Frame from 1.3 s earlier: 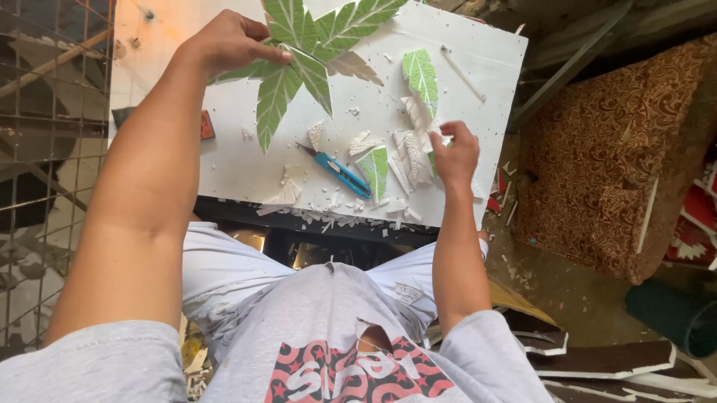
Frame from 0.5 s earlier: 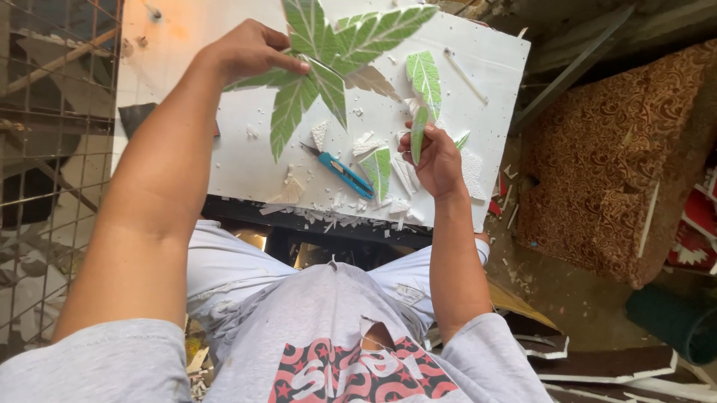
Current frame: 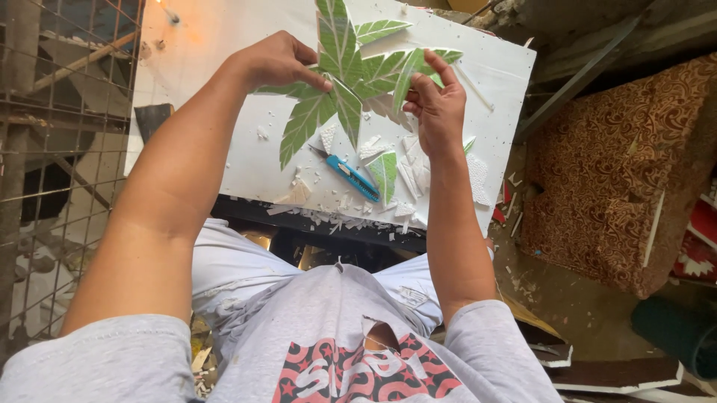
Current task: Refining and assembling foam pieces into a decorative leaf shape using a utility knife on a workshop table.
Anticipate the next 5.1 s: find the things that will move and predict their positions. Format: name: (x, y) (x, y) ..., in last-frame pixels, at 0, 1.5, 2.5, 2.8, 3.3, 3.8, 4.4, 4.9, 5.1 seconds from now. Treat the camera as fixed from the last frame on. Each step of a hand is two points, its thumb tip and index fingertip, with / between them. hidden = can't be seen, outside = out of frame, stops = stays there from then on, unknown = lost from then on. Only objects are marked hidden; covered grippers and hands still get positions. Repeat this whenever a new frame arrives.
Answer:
green foam leaf assembly: (336, 78) (310, 67) (329, 90) (327, 94) (325, 99) (321, 102) (322, 104) (315, 94) (304, 82)
small pointed green foam leaflet: (348, 110) (320, 99) (329, 122) (327, 127) (327, 131) (324, 136) (323, 138) (318, 128) (310, 115)
narrow green foam sliver: (406, 81) (367, 132) stops
long green foam leaflet: (381, 30) (377, 24) (377, 40) (373, 46) (370, 49) (363, 49) (362, 49) (349, 36) (330, 21)
left hand: (332, 87)/(314, 79) (304, 74)/(286, 57) (319, 98)/(280, 70) (314, 102)/(302, 62) (315, 107)/(315, 88) (312, 111)/(304, 87) (312, 113)/(316, 80) (301, 104)/(315, 80) (292, 92)/(301, 68)
right hand: (414, 74)/(426, 52) (401, 40)/(403, 10) (395, 40)/(385, 24) (394, 38)/(383, 27) (390, 37)/(378, 28) (384, 38)/(371, 25) (381, 37)/(368, 20) (393, 3)/outside (417, 112)/(420, 114)

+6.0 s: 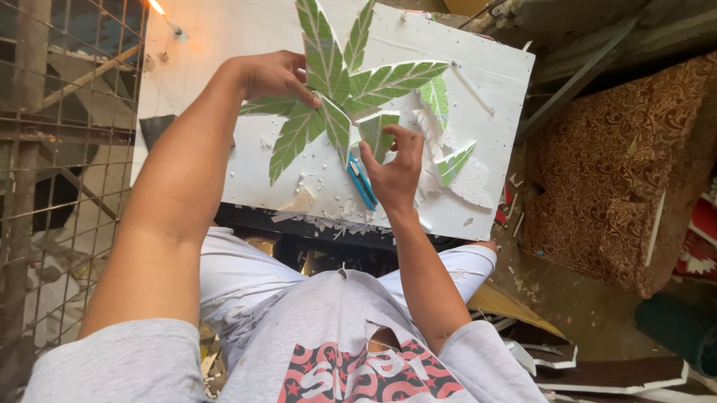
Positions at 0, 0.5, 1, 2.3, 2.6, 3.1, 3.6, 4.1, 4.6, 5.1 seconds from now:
green foam leaf assembly: (329, 94) (331, 91) (304, 79) (320, 73) (315, 73) (315, 72) (319, 74) (310, 72) (315, 75) (315, 76)
small pointed green foam leaflet: (337, 127) (339, 124) (316, 110) (330, 104) (327, 104) (326, 104) (331, 106) (324, 103) (328, 105) (328, 108)
long green foam leaflet: (360, 36) (362, 27) (323, 21) (336, 28) (330, 29) (330, 25) (335, 28) (325, 30) stops
wide green foam offcut: (379, 132) (376, 130) (390, 178) stops
triangular green foam leaf tip: (454, 163) (454, 163) (454, 163) (476, 150) (484, 130) (481, 130) (476, 133) stops
broad green foam leaflet: (435, 101) (435, 101) (435, 101) (435, 101) (435, 101) (435, 101) (435, 101) (456, 80) (434, 115) (421, 122)
curved white foam scrap: (428, 127) (428, 127) (428, 127) (428, 127) (428, 127) (428, 127) (436, 146) (427, 150) stops
left hand: (320, 105)/(324, 76) (321, 103)/(331, 73) (292, 89)/(301, 65) (306, 85)/(312, 63) (300, 83)/(308, 63) (301, 81)/(308, 59) (307, 84)/(309, 63) (297, 82)/(305, 60) (304, 86)/(307, 66) (302, 87)/(307, 66)
right hand: (363, 145)/(383, 132) (374, 138)/(383, 126) (403, 158)/(400, 151) (462, 163)/(481, 144) (473, 138)/(498, 123) (455, 144)/(455, 145) (435, 168)/(433, 165) (456, 97)/(472, 69) (439, 137)/(440, 131) (418, 146)/(427, 130)

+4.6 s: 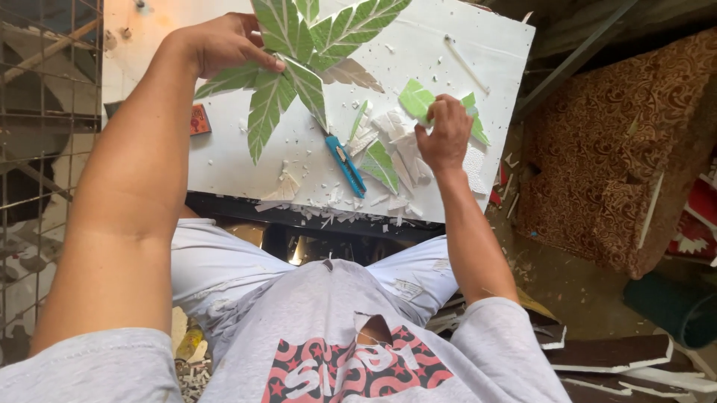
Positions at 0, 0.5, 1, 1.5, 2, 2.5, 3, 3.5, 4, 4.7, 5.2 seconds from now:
green foam leaf assembly: (294, 56) (292, 57) (293, 55) (303, 59) (292, 58) (295, 76) (306, 83) (285, 80) (275, 56) (283, 63) (289, 68)
small pointed green foam leaflet: (309, 90) (308, 93) (311, 92) (317, 98) (308, 95) (306, 112) (314, 122) (297, 116) (295, 89) (298, 96) (302, 101)
long green foam leaflet: (307, 9) (306, 7) (308, 2) outside outside (324, 4) (347, 33) (384, 17) (363, 23) stops
broad green foam leaflet: (422, 102) (406, 114) (411, 109) (351, 109) (379, 109) (400, 85) stops
left hand: (281, 68)/(285, 45) (278, 70)/(284, 45) (280, 71)/(290, 43) (288, 74)/(296, 44) (281, 73)/(286, 43) (284, 89)/(294, 57) (295, 100)/(303, 64) (279, 92)/(256, 83) (269, 66)/(263, 67) (275, 75)/(274, 68) (279, 79)/(274, 52)
right hand: (430, 122)/(431, 116) (408, 132)/(417, 115) (432, 124)/(443, 114) (383, 121)/(390, 108) (405, 122)/(411, 115) (460, 42)/(473, 27) (345, 31)/(342, 12) (401, 9)/outside (394, 41)/(398, 27) (387, 132)/(387, 121) (354, 144)/(359, 127)

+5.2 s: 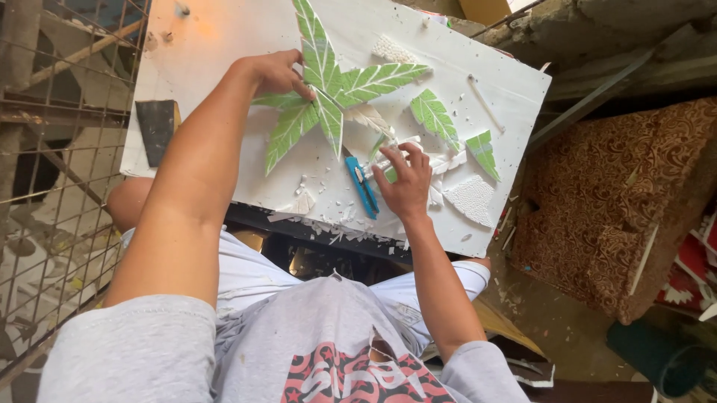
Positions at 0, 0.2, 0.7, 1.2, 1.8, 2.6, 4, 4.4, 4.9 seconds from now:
green foam leaf assembly: (323, 88) (317, 82) (319, 91) (338, 90) stops
small pointed green foam leaflet: (330, 121) (325, 113) (324, 123) (340, 120) (338, 116) (340, 118) (343, 116) (345, 115) (349, 137)
left hand: (313, 98)/(309, 72) (306, 89)/(298, 56) (311, 99)/(302, 63) (331, 95)/(312, 48) (317, 130)/(313, 99) (322, 129)/(315, 95) (323, 128)/(312, 86) (323, 127)/(313, 86) (314, 122)/(302, 92)
right hand: (374, 167)/(381, 151) (389, 170)/(394, 157) (381, 160)/(391, 156) (357, 139)/(360, 129) (332, 137)/(336, 116) (337, 135)/(341, 113) (335, 131)/(348, 103) (337, 129)/(350, 99) (340, 155)/(356, 132)

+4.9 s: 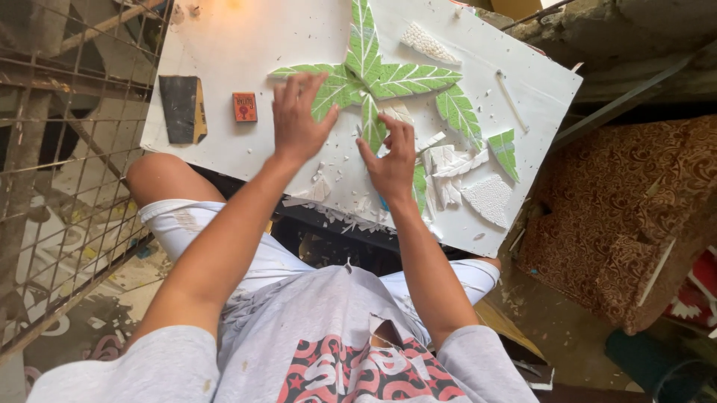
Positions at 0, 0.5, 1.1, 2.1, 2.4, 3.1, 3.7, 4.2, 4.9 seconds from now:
small pointed green foam leaflet: (371, 123) (342, 158) (371, 156) (358, 149) stops
blue utility knife: (383, 201) (381, 172) (402, 168) (378, 161) (374, 161) (371, 152) (370, 153) (371, 171) (379, 171)
left hand: (337, 104)/(327, 72) (340, 150)/(332, 142) (374, 163)/(370, 153) (357, 144)/(355, 126) stops
right hand: (361, 141)/(379, 118) (378, 187)/(384, 169) (398, 171)/(404, 163) (375, 175)/(377, 155) (372, 177)/(376, 157) (372, 175)/(377, 150) (371, 174)/(375, 149) (372, 190)/(376, 166) (378, 186)/(383, 160)

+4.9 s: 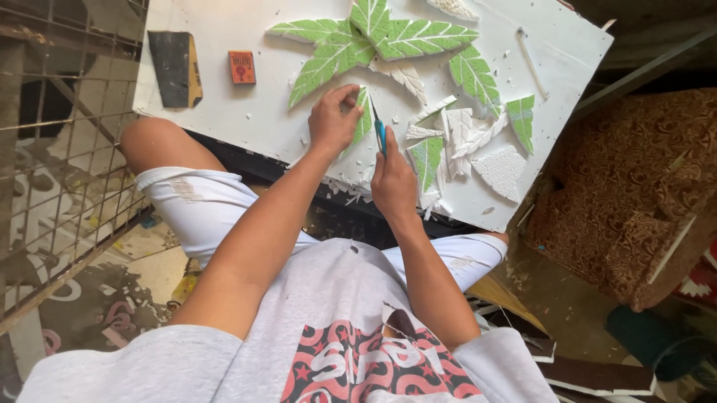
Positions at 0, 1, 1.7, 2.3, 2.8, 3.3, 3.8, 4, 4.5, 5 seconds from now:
small pointed green foam leaflet: (363, 114) (361, 115) (362, 114) (363, 96) (358, 89) (378, 70) (373, 64) (369, 60) stops
blue utility knife: (381, 137) (379, 161) (390, 105) (402, 133) (383, 129) hidden hidden hidden hidden hidden
left hand: (360, 112)/(359, 91) (360, 110)/(359, 92) (374, 128)/(355, 108) (382, 112)/(350, 76) (380, 95)/(339, 62) (349, 76)/(334, 22) (348, 72)/(339, 20) (349, 71)/(340, 20) (354, 72)/(341, 19) (356, 73)/(342, 20)
right hand: (380, 155)/(386, 126) (384, 183)/(385, 159) (380, 119)/(388, 103) (402, 146)/(408, 131) (361, 132)/(380, 105) (378, 105)/(396, 76) (374, 98)/(390, 68) (368, 95)/(385, 65) (369, 89)/(385, 59) (365, 85)/(381, 62)

